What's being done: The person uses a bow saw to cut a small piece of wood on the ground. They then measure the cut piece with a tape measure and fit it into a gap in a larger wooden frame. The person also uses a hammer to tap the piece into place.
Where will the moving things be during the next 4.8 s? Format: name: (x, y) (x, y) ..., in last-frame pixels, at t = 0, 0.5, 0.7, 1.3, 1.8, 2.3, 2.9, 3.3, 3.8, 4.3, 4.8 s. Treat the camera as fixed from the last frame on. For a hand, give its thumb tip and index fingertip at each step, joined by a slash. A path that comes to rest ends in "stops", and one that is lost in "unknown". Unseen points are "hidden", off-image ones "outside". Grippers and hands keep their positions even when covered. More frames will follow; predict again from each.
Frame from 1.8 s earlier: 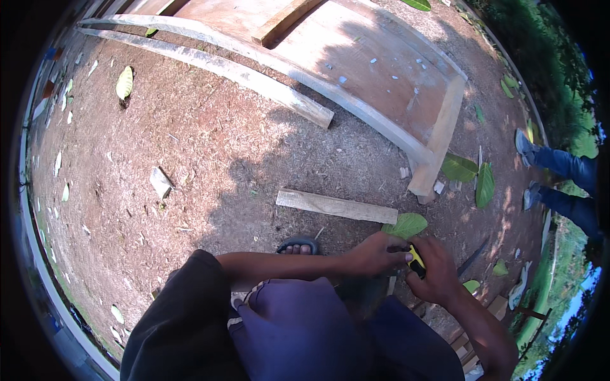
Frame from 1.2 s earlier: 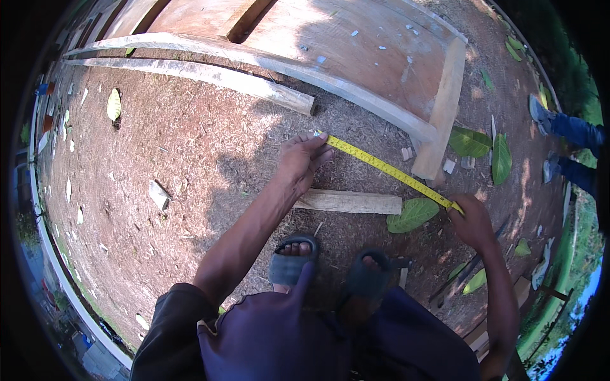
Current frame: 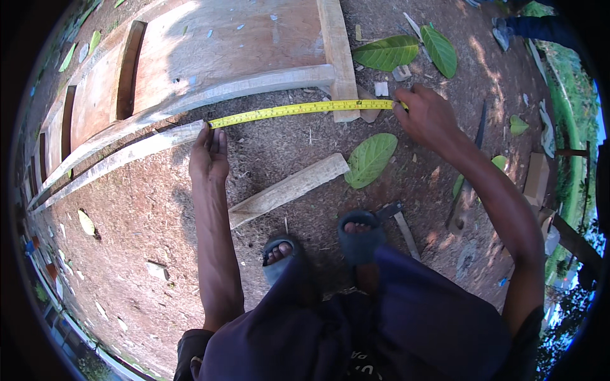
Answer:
yellow and black tape measure: (401, 105) (402, 103) (403, 103) (402, 102) (409, 104) (408, 102) (405, 100) (403, 99) (394, 100) (390, 101) (385, 102)
left hand: (203, 126)/(208, 124) (205, 124)/(208, 135) (204, 126)/(208, 136) (192, 121)/(204, 127) (193, 129)/(203, 132) (196, 135)/(203, 133) (198, 136)/(201, 137) (196, 137)/(200, 136) (191, 137)/(196, 137) stops

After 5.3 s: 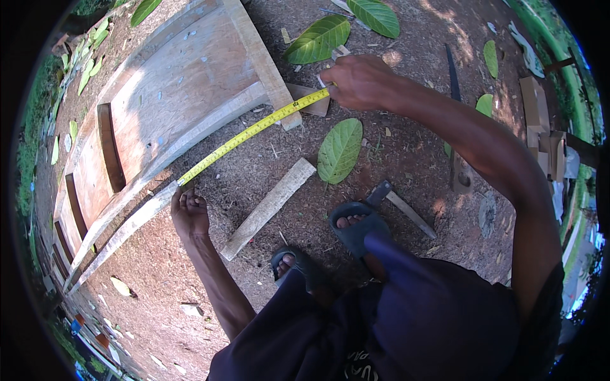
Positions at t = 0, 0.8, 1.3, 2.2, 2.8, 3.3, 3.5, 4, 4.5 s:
yellow and black tape measure: (333, 90) (334, 88) (372, 117) (348, 139) (341, 135) (336, 135) (337, 135) (336, 136) (328, 148)
left hand: (177, 188)/(182, 185) (178, 190)/(185, 186) (194, 246)/(198, 238) (225, 255)/(226, 251) (221, 254)/(220, 250) (278, 203)/(269, 193) (294, 184)/(285, 175) (297, 184)/(288, 174) (296, 182)/(261, 167)
right hand: (339, 89)/(334, 84) (337, 88)/(335, 83) (363, 122)/(364, 117) (350, 140)/(351, 134) (341, 135)/(339, 129) (338, 135)/(337, 128) (339, 136)/(336, 131) (337, 136)/(335, 132) (326, 154)/(318, 137)

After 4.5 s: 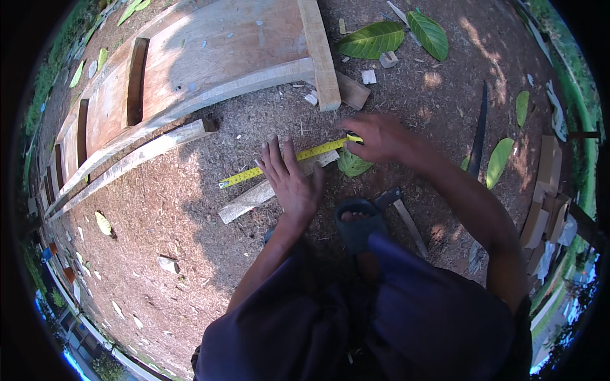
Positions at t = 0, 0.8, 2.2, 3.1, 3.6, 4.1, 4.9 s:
yellow and black tape measure: (354, 140) (419, 158) stops
short piece of wood: (276, 188) (276, 185) hidden hidden hidden (257, 214) (237, 199)
hand saw with wooden handle: (477, 148) (477, 148) (469, 158) (504, 169) (507, 166) (465, 121) (436, 103)
left hand: (314, 164)/(287, 138) (313, 167)/(295, 159) (296, 197)/(289, 177) (294, 195)/(287, 172) (298, 193)/(292, 167) (276, 199)/(273, 195) (237, 190)/(233, 198)
right hand: (351, 145)/(347, 127) (349, 173)/(346, 143) (438, 199)/(455, 190) (506, 197)/(499, 201) (492, 215)/(489, 221) (470, 186)/(462, 196) (420, 135)/(430, 136)

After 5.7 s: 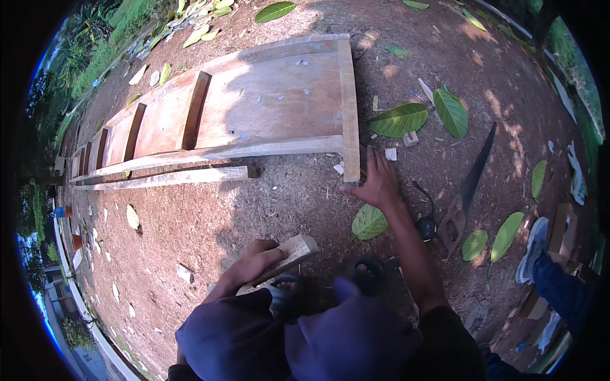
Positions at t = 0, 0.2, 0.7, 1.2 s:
left hand: (284, 263)/(284, 257) (274, 260)/(273, 263) (272, 260)/(273, 258) (275, 273)/(278, 268)
right hand: (344, 186)/(373, 147) (343, 183)/(370, 151) (442, 232)/(452, 226) (408, 272)/(421, 263)

